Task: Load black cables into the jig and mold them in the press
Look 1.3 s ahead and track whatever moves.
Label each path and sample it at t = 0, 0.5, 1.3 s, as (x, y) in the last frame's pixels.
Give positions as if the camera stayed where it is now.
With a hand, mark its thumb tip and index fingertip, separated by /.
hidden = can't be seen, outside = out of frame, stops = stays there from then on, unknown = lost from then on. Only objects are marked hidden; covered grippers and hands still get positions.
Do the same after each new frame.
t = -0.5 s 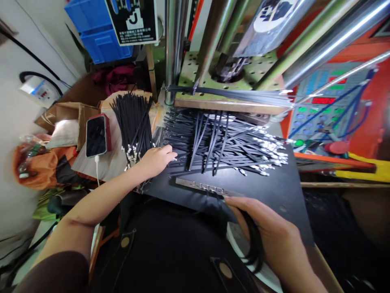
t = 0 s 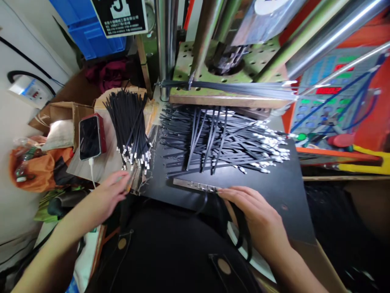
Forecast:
slotted metal jig bar: (199, 186) (199, 186) (215, 191)
left hand: (123, 189)/(136, 184) (95, 149)/(108, 146) (194, 189)/(199, 189)
right hand: (226, 200)/(217, 196) (231, 200)/(219, 196) (274, 197)/(272, 196)

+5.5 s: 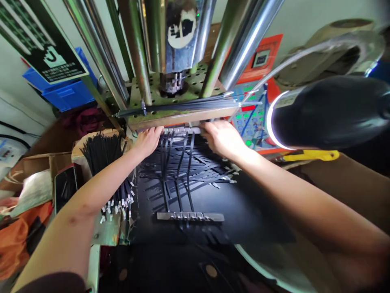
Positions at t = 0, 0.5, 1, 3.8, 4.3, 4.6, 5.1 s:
slotted metal jig bar: (182, 131) (203, 187) (219, 201) (219, 201) (219, 201) (192, 221) (171, 222)
bunch of black cables: (178, 169) (205, 207) hidden hidden hidden hidden hidden
left hand: (158, 134)/(163, 131) (198, 184)/(196, 189) (169, 186)/(170, 165) (143, 238)/(150, 227) (150, 259)/(153, 258) (112, 220)/(116, 219) (112, 191)/(112, 182)
right hand: (203, 134)/(198, 131) (232, 197)/(211, 187) (223, 180)/(214, 167) (240, 239)/(235, 237) (234, 232)/(224, 213) (205, 226)/(194, 217) (121, 190)/(130, 191)

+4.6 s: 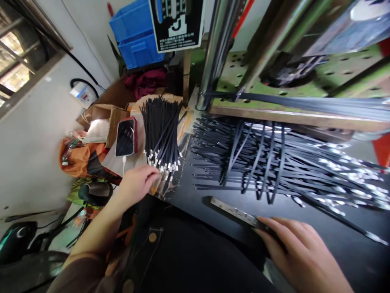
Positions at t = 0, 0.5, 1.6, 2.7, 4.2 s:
slotted metal jig bar: (241, 216) (215, 204) (215, 204) (249, 217) (234, 210)
bunch of black cables: hidden (168, 138) outside (297, 277) (271, 248)
left hand: (157, 174)/(159, 174) (161, 150)/(162, 142) (196, 170)/(204, 180) (237, 208)/(263, 211) (211, 181)/(219, 182)
right hand: (260, 229)/(250, 214) (170, 152)/(177, 157) (304, 256)/(297, 244) (279, 233)/(263, 223) (361, 251)/(360, 258)

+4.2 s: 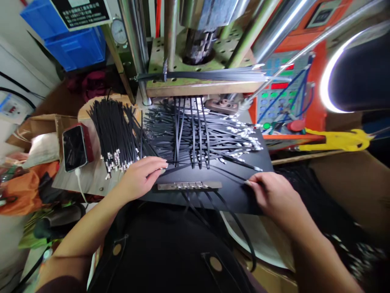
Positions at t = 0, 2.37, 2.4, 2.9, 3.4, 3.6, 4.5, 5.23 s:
slotted metal jig bar: hidden (199, 99) (202, 109) (238, 168) (218, 163) stops
slotted metal jig bar: (190, 186) (190, 186) (190, 186) (190, 186) (190, 186) (189, 185) hidden (186, 93)
bunch of black cables: (191, 133) (192, 141) (194, 148) (207, 176) hidden hidden hidden hidden
bunch of black cables: (210, 212) (210, 212) (210, 212) (210, 212) (210, 212) (201, 201) (187, 134) (188, 135)
right hand: (253, 181)/(254, 185) (223, 108)/(216, 107) (227, 120)/(220, 118) (245, 172)/(228, 156) (230, 150)/(222, 136) (221, 183)/(212, 178) (202, 91)/(195, 87) unknown

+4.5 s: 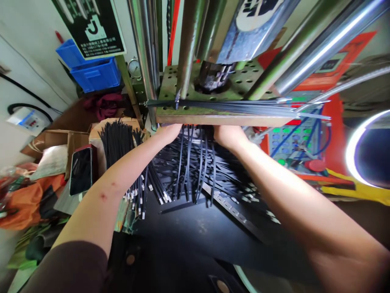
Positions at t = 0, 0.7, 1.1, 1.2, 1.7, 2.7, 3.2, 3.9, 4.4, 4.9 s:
slotted metal jig bar: (230, 210) (230, 210) (230, 210) (230, 210) (230, 210) (230, 210) (230, 210) (199, 233) (201, 232) (197, 232)
bunch of black cables: hidden hidden hidden hidden hidden (141, 175) (166, 202) (232, 275) (210, 260) (208, 261)
left hand: (186, 126)/(187, 124) (138, 246)/(158, 257) unknown

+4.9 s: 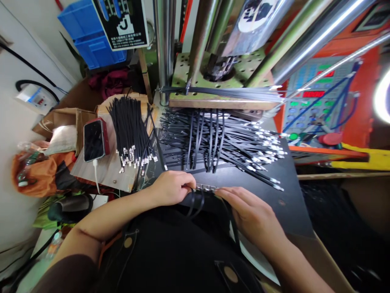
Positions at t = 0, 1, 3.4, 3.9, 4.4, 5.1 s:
slotted metal jig bar: hidden hidden (210, 95) (215, 91) (247, 169) (254, 167)
bunch of black cables: (206, 141) (206, 141) (206, 141) (206, 134) (218, 176) hidden
bunch of black cables: (213, 212) (222, 212) (219, 202) (219, 202) (219, 202) (214, 210)
left hand: (185, 187)/(193, 192) (188, 185)/(195, 188) (190, 106)/(195, 97) (188, 99)/(192, 100) (226, 155)/(220, 159) (180, 179)/(181, 170)
right hand: (227, 195)/(213, 195) (246, 197)/(229, 194) (261, 111)/(252, 101) (244, 97)/(237, 90) (267, 176)/(255, 156) (235, 184)/(227, 175)

